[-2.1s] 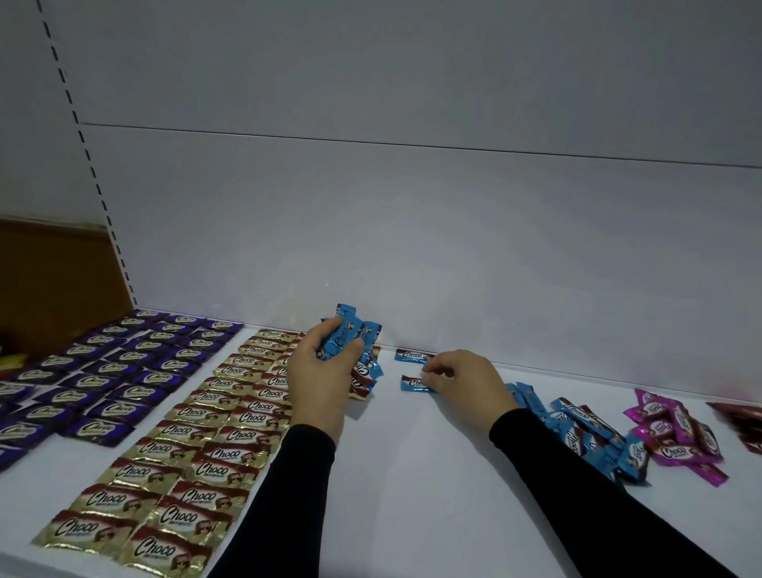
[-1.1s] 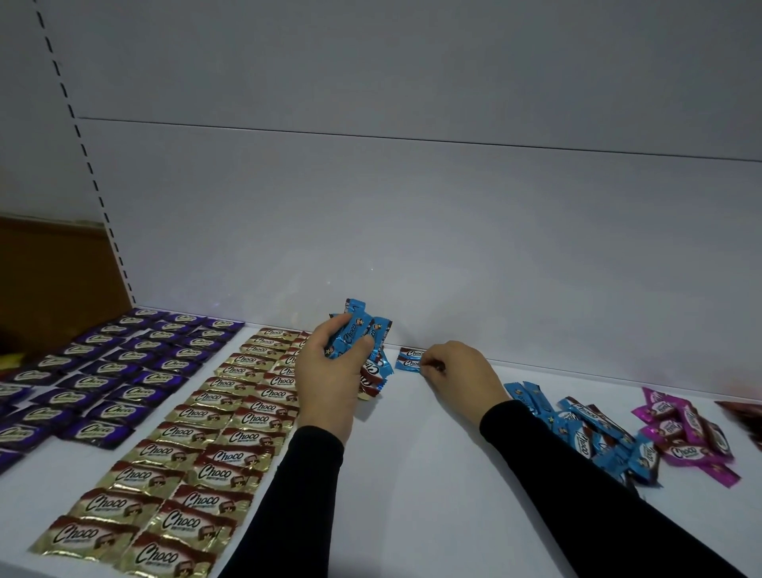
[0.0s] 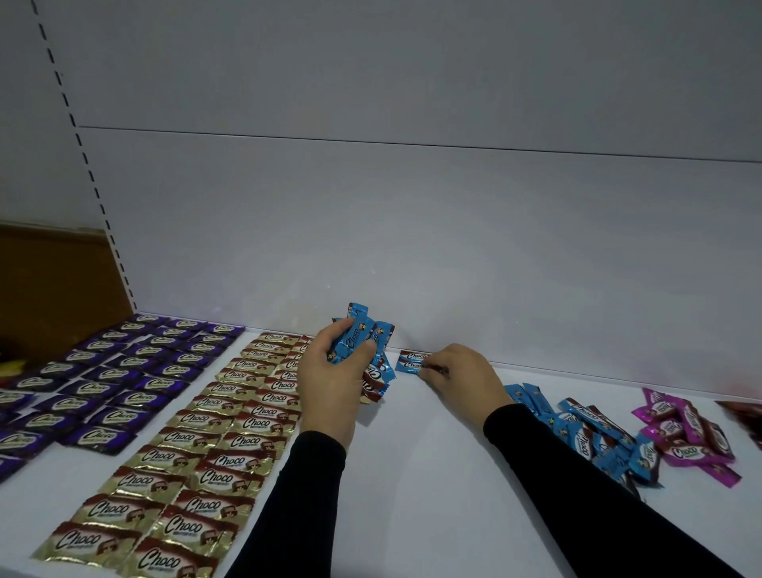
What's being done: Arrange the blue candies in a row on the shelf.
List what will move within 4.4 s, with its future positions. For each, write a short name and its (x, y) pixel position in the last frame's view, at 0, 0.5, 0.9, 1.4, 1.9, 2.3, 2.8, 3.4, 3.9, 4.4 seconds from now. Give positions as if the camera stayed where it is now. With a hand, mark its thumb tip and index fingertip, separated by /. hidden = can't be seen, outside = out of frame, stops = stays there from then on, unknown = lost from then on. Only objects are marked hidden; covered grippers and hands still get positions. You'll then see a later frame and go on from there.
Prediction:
bunch of blue candies: (364, 346) (366, 347) (383, 349) (360, 346) (355, 347) (357, 346) (358, 344) (400, 374) (368, 355) (358, 352)
blue Choco candy: hidden hidden (404, 348) (429, 364) (421, 400) (415, 390) (413, 379) stops
blue Choco candy: hidden hidden hidden hidden hidden hidden hidden (396, 353) (438, 356) (421, 407)
left hand: (370, 337)/(354, 314) (372, 338)/(356, 316) (392, 346)/(379, 317) (365, 340)/(354, 316) (360, 336)/(345, 312) (362, 335)/(348, 312) (362, 335)/(348, 311) (412, 367)/(406, 336) (381, 350)/(371, 321) (366, 339)/(351, 315)
right hand: (422, 365)/(422, 370) (422, 365)/(420, 369) (410, 334)/(403, 345) (442, 366)/(436, 350) (433, 403)/(433, 406) (425, 385)/(421, 389) (422, 375)/(421, 379) (416, 346)/(421, 347) (453, 356)/(452, 344) (445, 411)/(436, 406)

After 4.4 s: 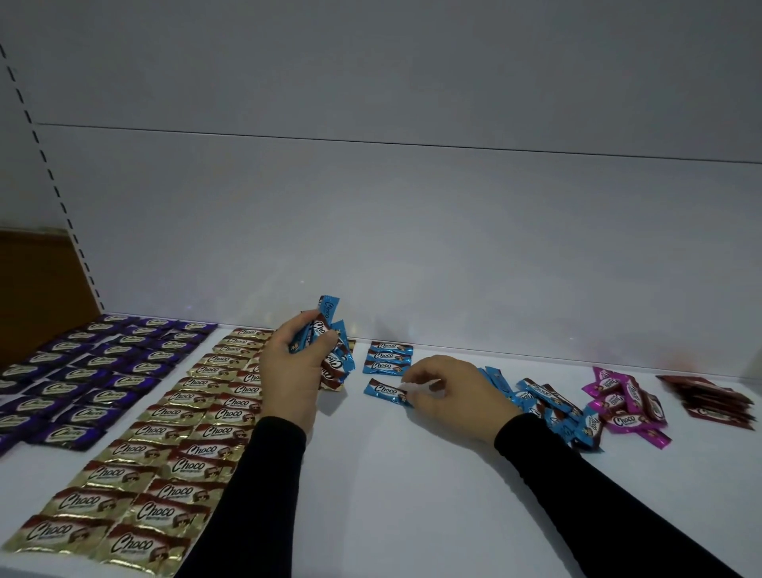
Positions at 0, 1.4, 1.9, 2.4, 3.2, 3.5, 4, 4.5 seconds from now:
bunch of blue candies: (326, 342) (334, 342) (374, 361) (348, 382) (310, 380) (310, 375) (315, 375) (342, 392)
left hand: (333, 329)/(319, 307) (342, 332)/(331, 308) (378, 357)/(378, 326) (359, 375)/(353, 344) (314, 360)/(303, 330) (315, 352)/(302, 327) (318, 355)/(308, 328) (354, 366)/(344, 346)
right hand: (409, 394)/(401, 389) (392, 358)/(389, 356) (388, 356)/(377, 362) (359, 398)/(351, 381) (406, 415)/(398, 414) (398, 399)/(395, 405) (377, 392)/(377, 366) (362, 385)/(366, 375)

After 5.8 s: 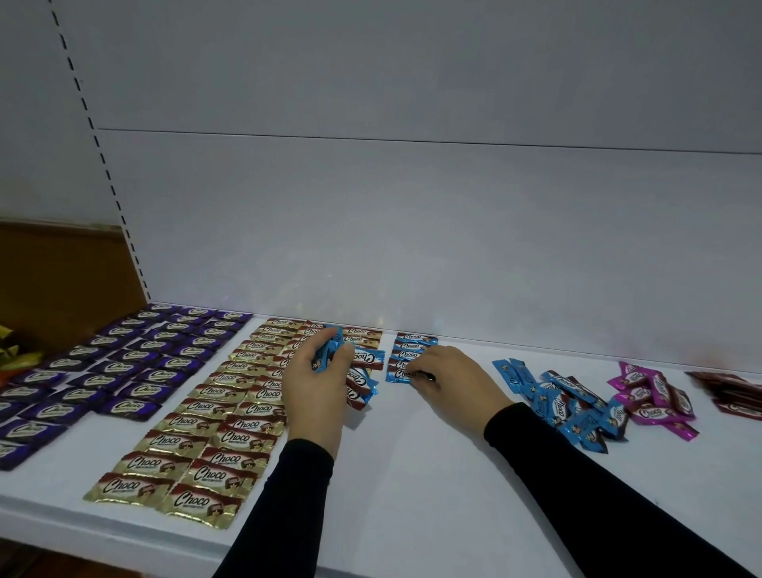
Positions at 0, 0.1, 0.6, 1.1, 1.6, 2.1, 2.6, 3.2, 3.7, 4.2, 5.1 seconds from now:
bunch of blue candies: (346, 365) (347, 365) (348, 367) (367, 374) (354, 369) (346, 370) (343, 370) (344, 368) (345, 368) (362, 376) (351, 373)
blue Choco candy: hidden hidden hidden hidden (406, 376) (423, 431) (404, 440) (405, 393) stops
left hand: (348, 339)/(336, 320) (348, 338)/(338, 321) (352, 342)/(340, 323) (382, 353)/(369, 331) (364, 348)/(349, 328) (355, 344)/(337, 326) (350, 345)/(332, 327) (351, 345)/(333, 325) (354, 347)/(340, 328) (375, 359)/(363, 334) (357, 353)/(347, 331)
right hand: (413, 372)/(403, 373) (414, 371)/(405, 371) (413, 372)/(411, 378) (388, 371)/(389, 356) (411, 384)/(409, 358) (446, 409)/(419, 410) (414, 434)/(393, 427) (408, 389)/(404, 391) (407, 388)/(403, 385) (387, 382)/(388, 370) (422, 417)/(411, 366)

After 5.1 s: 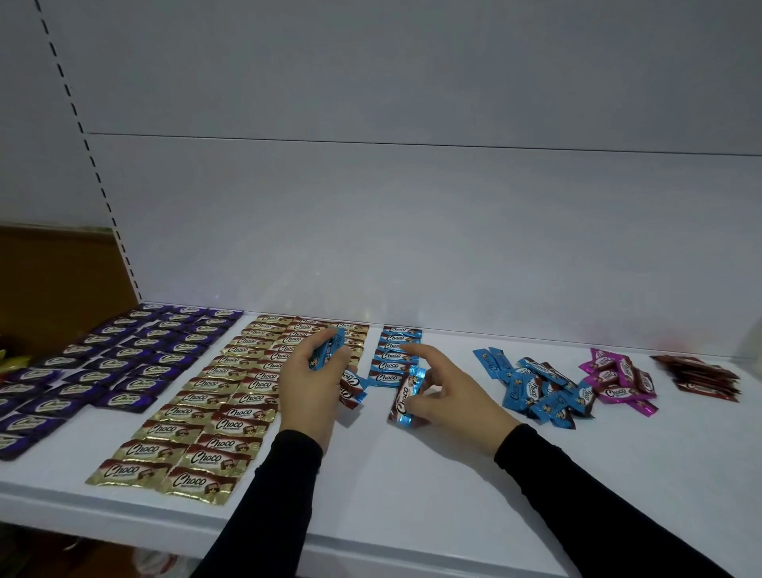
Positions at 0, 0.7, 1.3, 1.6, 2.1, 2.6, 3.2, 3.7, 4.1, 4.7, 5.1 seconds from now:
bunch of blue candies: (338, 362) (335, 361) (334, 361) (335, 360) (351, 365) (343, 362) (329, 376) (316, 373) (312, 371) (312, 370) (323, 373)
blue Choco candy: (407, 396) (394, 402) (384, 394) (385, 395) hidden hidden (381, 400) stops
blue Choco candy: hidden hidden hidden hidden (362, 397) (379, 406) (397, 409) (388, 437) (379, 425) (380, 415) (370, 420)
blue Choco candy: hidden hidden hidden hidden hidden hidden (346, 420) (334, 414) (330, 410) (333, 409) (342, 416)
left hand: (344, 344)/(334, 323) (342, 344)/(332, 323) (341, 343)/(331, 324) (342, 342)/(332, 324) (370, 350)/(362, 333) (349, 347)/(348, 330) (335, 370)/(326, 344) (321, 364)/(310, 340) (317, 361)/(303, 337) (319, 361)/(305, 337) (334, 367)/(325, 342)
right hand: (406, 401)/(395, 355) (398, 405)/(400, 406) (393, 390)/(390, 392) (392, 390)/(389, 393) (364, 387)/(368, 364) (382, 412)/(374, 360) (404, 400)/(409, 383) (405, 402)/(409, 408) (395, 412)/(390, 417) (390, 404)/(385, 407) (376, 386)/(376, 380)

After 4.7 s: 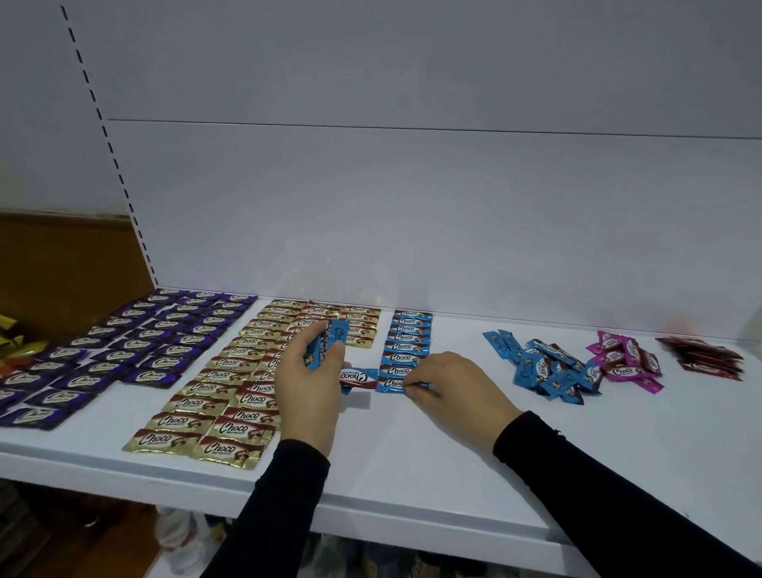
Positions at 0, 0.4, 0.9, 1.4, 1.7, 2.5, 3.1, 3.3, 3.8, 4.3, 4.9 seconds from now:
bunch of blue candies: (331, 347) (342, 350) (337, 349) (337, 350) (336, 350) (338, 351) (366, 370) (366, 372) (331, 356) stops
blue Choco candy: (358, 378) (366, 384) (408, 386) (400, 405) (394, 412) (393, 401) stops
blue Choco candy: hidden hidden hidden hidden hidden hidden (400, 356) (412, 355) (413, 410) (400, 428) (395, 419)
left hand: (338, 338)/(325, 315) (352, 344)/(343, 320) (340, 339)/(331, 318) (338, 338)/(330, 318) (338, 338)/(331, 317) (340, 338)/(333, 318) (396, 364)/(388, 333) (388, 366)/(388, 335) (342, 337)/(331, 316) stops
right hand: (405, 380)/(400, 384) (393, 361)/(393, 356) (400, 389)/(393, 348) (414, 399)/(427, 395) (407, 400)/(412, 396) (403, 395)/(397, 401) (403, 359)/(405, 342) (403, 361)/(402, 333) (412, 412)/(407, 408) (404, 428)/(402, 427) (398, 416)/(395, 415)

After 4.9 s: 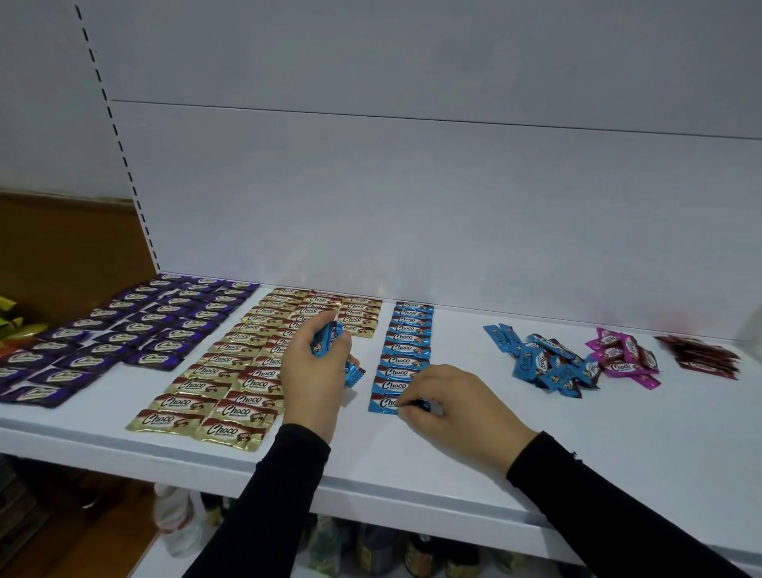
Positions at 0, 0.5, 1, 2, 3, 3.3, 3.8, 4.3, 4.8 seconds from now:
bunch of blue candies: (332, 346) (352, 353) (352, 343) (341, 341) (326, 352) (327, 352) (329, 352) (349, 382) (351, 375)
blue Choco candy: hidden (373, 378) (384, 358) (421, 374) (396, 428) (394, 427) (393, 425) (397, 426) hidden
left hand: (343, 323)/(332, 304) (348, 330)/(352, 310) (363, 340)/(362, 311) (350, 342)/(350, 313) (334, 350)/(330, 324) (336, 348)/(331, 322) (339, 352)/(337, 324) (351, 367)/(354, 333) (351, 366)/(344, 331)
right hand: (399, 403)/(395, 403) (389, 376)/(392, 375) (393, 356)/(390, 348) (422, 372)/(421, 342) (402, 416)/(400, 402) (395, 426)/(391, 418) (395, 424)/(389, 413) (407, 383)/(404, 387) (361, 416)/(377, 400)

